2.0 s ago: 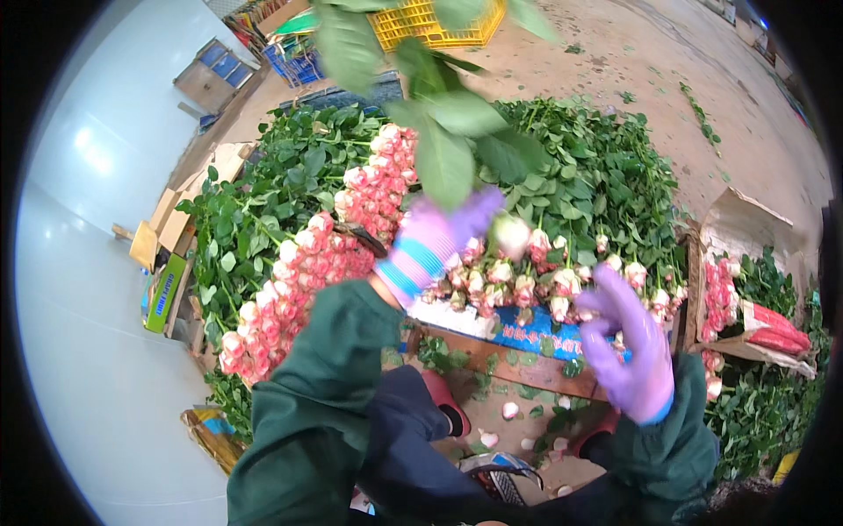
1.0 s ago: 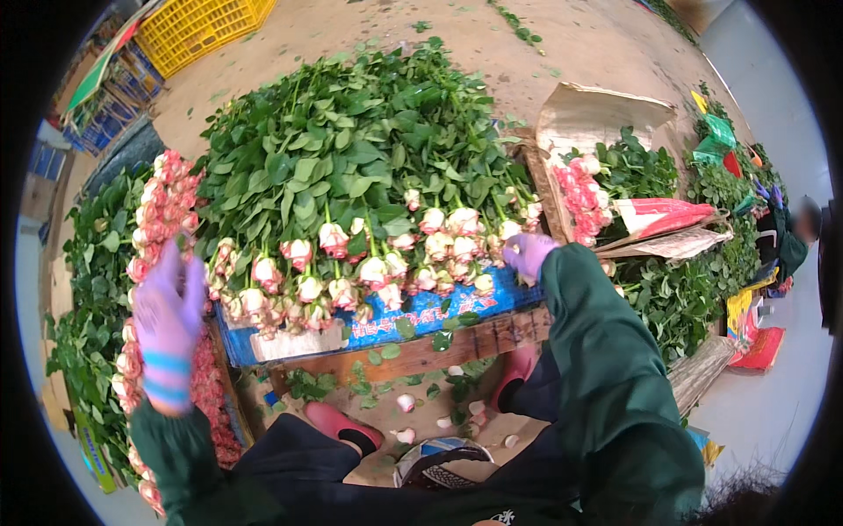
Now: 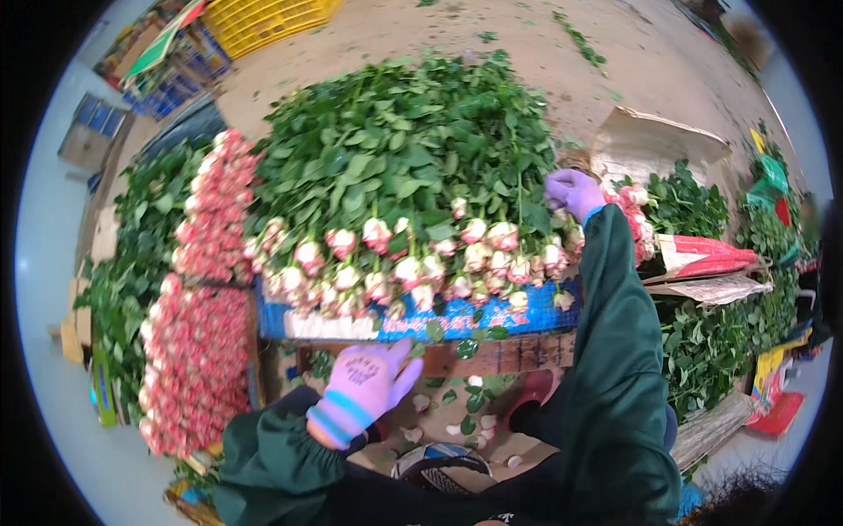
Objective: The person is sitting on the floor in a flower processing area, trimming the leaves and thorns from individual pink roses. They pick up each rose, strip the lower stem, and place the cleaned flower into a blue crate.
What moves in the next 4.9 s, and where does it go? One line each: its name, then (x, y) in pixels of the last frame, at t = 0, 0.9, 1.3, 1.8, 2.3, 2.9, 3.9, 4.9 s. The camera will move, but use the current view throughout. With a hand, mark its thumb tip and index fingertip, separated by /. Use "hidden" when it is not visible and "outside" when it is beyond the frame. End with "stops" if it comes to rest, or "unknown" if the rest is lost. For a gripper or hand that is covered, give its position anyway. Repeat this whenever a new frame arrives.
pink and white rose with leafy stem: (543, 178) (537, 154) (548, 260) (490, 260) (493, 286) (376, 287) (402, 371) (411, 330)
left hand: (420, 365)/(403, 354) (429, 380)/(419, 361) (453, 402)/(439, 383) (452, 398)/(440, 335) (482, 435)/(481, 373) (461, 433)/(473, 402) (446, 444)/(462, 422) (444, 441)/(438, 415)
right hand: (547, 186)/(550, 182) (533, 184)/(532, 189) (532, 277)/(515, 285) (493, 277)/(455, 259) (517, 302)/(450, 273) (504, 350)/(511, 341) (489, 368)/(486, 357) (480, 382)/(478, 373)

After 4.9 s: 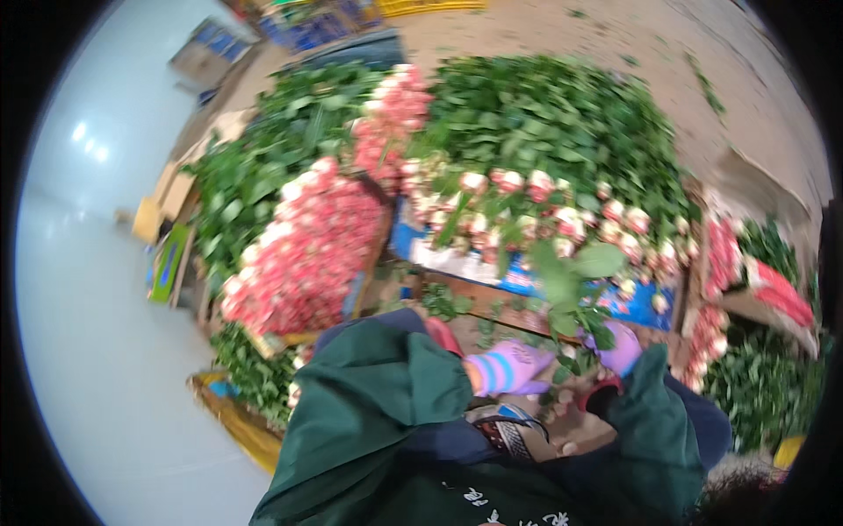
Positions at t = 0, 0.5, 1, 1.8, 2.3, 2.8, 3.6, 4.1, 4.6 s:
pink and white rose with leafy stem: (551, 272) (212, 156) (229, 193) hidden hidden hidden hidden hidden hidden
pink and white rose with leafy stem: hidden hidden hidden (669, 191) (679, 153) (700, 175) (637, 191) (635, 179) (570, 225)
left hand: (544, 385)/(544, 362) (307, 194)/(312, 225) (263, 195)/(255, 210) (541, 286)/(523, 284) (542, 294)/(523, 291) (559, 311)/(537, 307) (589, 310)/(589, 233) (610, 335)/(637, 260) (566, 377)/(593, 343)
right hand: (587, 343)/(585, 336) (474, 291)/(469, 217) (607, 335)/(606, 307) (652, 227)/(664, 224) (682, 164)/(675, 163) (700, 217)/(690, 213) (642, 211)/(617, 199) (656, 219)/(619, 193) (620, 326)/(624, 310)

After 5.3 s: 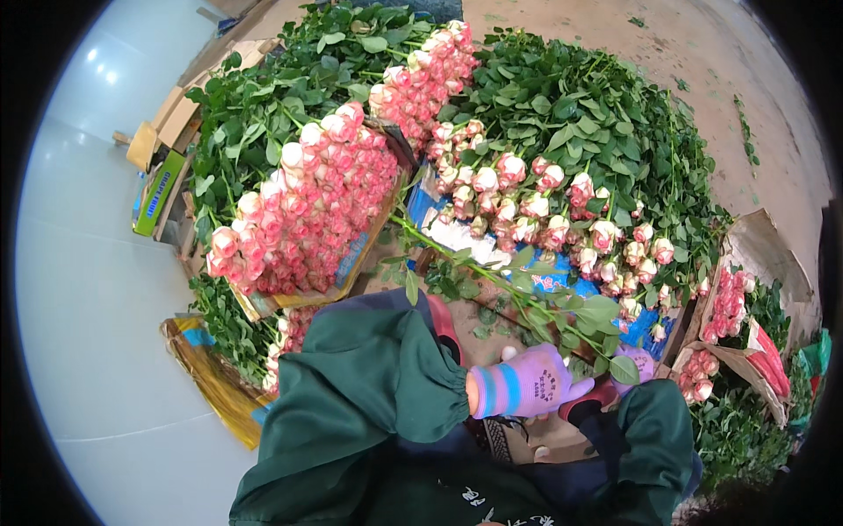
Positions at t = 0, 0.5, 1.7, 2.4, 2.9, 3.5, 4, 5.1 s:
pink and white rose with leafy stem: (527, 293) (506, 315) (547, 136) (229, 126) hidden hidden hidden hidden
pink and white rose with leafy stem: hidden hidden hidden hidden hidden (678, 281) (751, 304) (644, 273)
left hand: (551, 400)/(584, 380) (549, 393)/(579, 376) (524, 369)/(517, 345) (278, 142)/(265, 151) (565, 299)/(540, 294) (574, 305)/(556, 297) (593, 342)/(583, 325) (570, 405)/(611, 383)
right hand: (607, 365)/(610, 354) (570, 365)/(576, 357) (517, 350)/(521, 320) (580, 374)/(581, 350) (636, 307)/(642, 305) (659, 288)/(653, 288) (703, 315)/(684, 315) (611, 337)/(608, 338)

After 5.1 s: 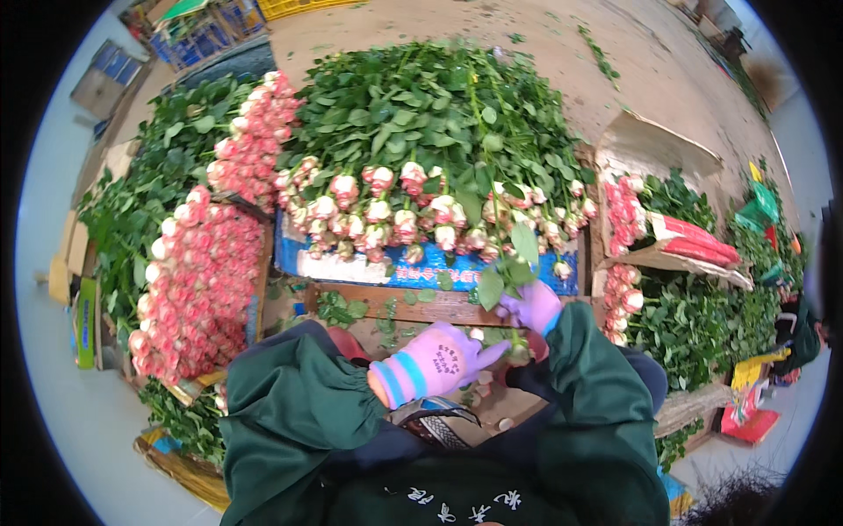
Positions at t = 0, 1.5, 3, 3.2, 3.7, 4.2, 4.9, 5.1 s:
pink and white rose with leafy stem: (498, 226) (404, 317) (114, 286) (105, 260) hidden hidden hidden hidden
open pink rose with leafy stem: hidden hidden hidden hidden hidden (519, 161) (531, 138) (564, 119)
left hand: (476, 375)/(506, 340) (447, 379)/(463, 346) (151, 272)/(156, 295) (133, 262)/(131, 277) (403, 295)/(382, 295) (420, 291)/(404, 285) (423, 305)/(409, 297) (440, 304)/(428, 272)
right hand: (498, 297)/(500, 299) (458, 325)/(462, 319) (363, 352)/(353, 299) (444, 337)/(439, 307) (538, 236)/(542, 233) (529, 211)/(549, 196) (539, 156)/(535, 155) (567, 138)/(560, 137)

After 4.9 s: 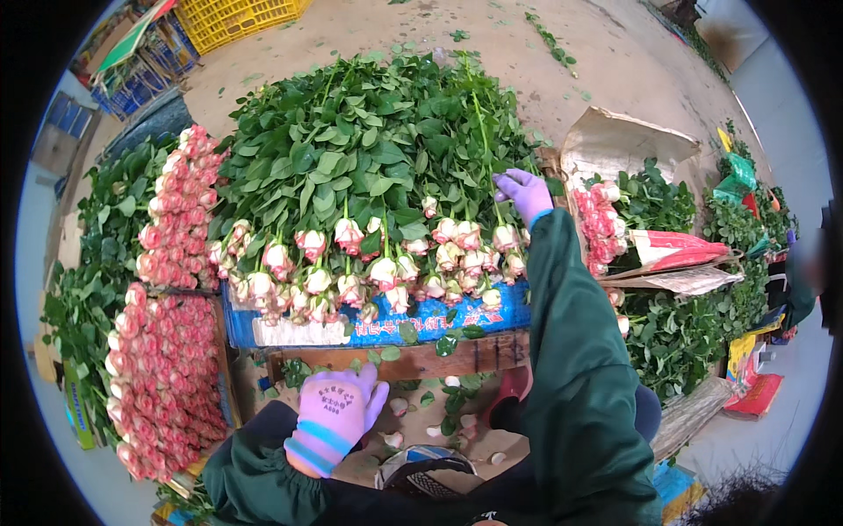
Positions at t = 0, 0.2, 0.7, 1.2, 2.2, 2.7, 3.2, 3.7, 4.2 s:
open pink rose with leafy stem: (487, 155) (526, 140) (381, 388) (338, 498) (698, 133) (651, 184) (642, 183) hidden hidden
pink and white rose with leafy stem: hidden hidden hidden hidden hidden hidden hidden (510, 150) (478, 268)
left hand: (383, 388)/(367, 379) (400, 391)/(381, 356) (413, 470)/(356, 391) (424, 520)/(411, 491) (430, 403)/(433, 345) (429, 367)/(429, 313) (430, 384)/(430, 332) (434, 401)/(435, 352) (443, 428)/(423, 362)
right hand: (499, 177)/(494, 176) (532, 165)/(522, 164) (417, 384)/(404, 376) (402, 426)/(380, 405) (665, 148)/(662, 150) (638, 199)/(648, 212) (498, 235)/(517, 223) (512, 180)/(508, 181) (474, 316)/(440, 304)

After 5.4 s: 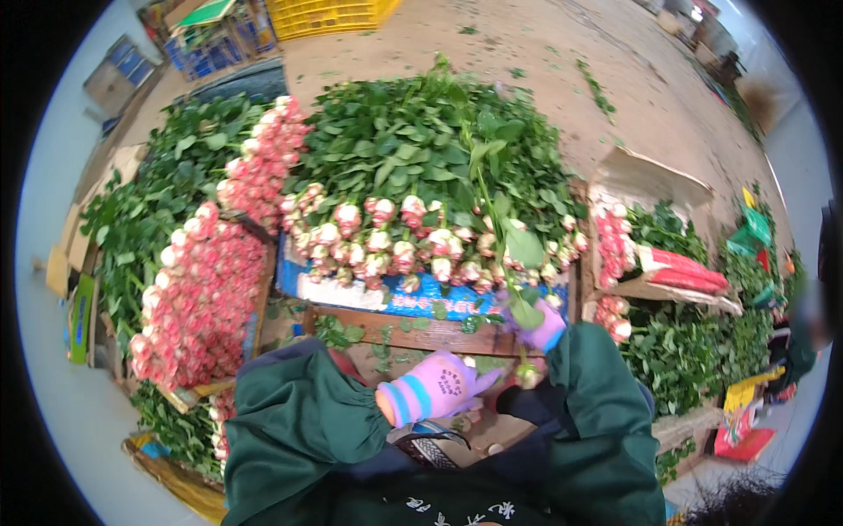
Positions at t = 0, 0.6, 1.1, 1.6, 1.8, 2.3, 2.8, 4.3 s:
pink and white rose with leafy stem: (495, 217) (387, 300) (394, 340) (408, 339) (413, 335) (423, 192) (174, 124) hidden
left hand: (473, 404)/(499, 368) (461, 402)/(476, 373) (448, 401)/(466, 378) (439, 409)/(451, 381) (440, 409)/(448, 383) (454, 355)/(446, 324) (231, 128)/(234, 150) (382, 297)/(379, 284)
right hand: (505, 317)/(503, 304) (519, 348)/(499, 321) (480, 361)/(471, 351) (455, 350)/(455, 350) (455, 348)/(456, 346) (427, 331)/(408, 290) (467, 309)/(462, 267) (526, 244)/(539, 244)

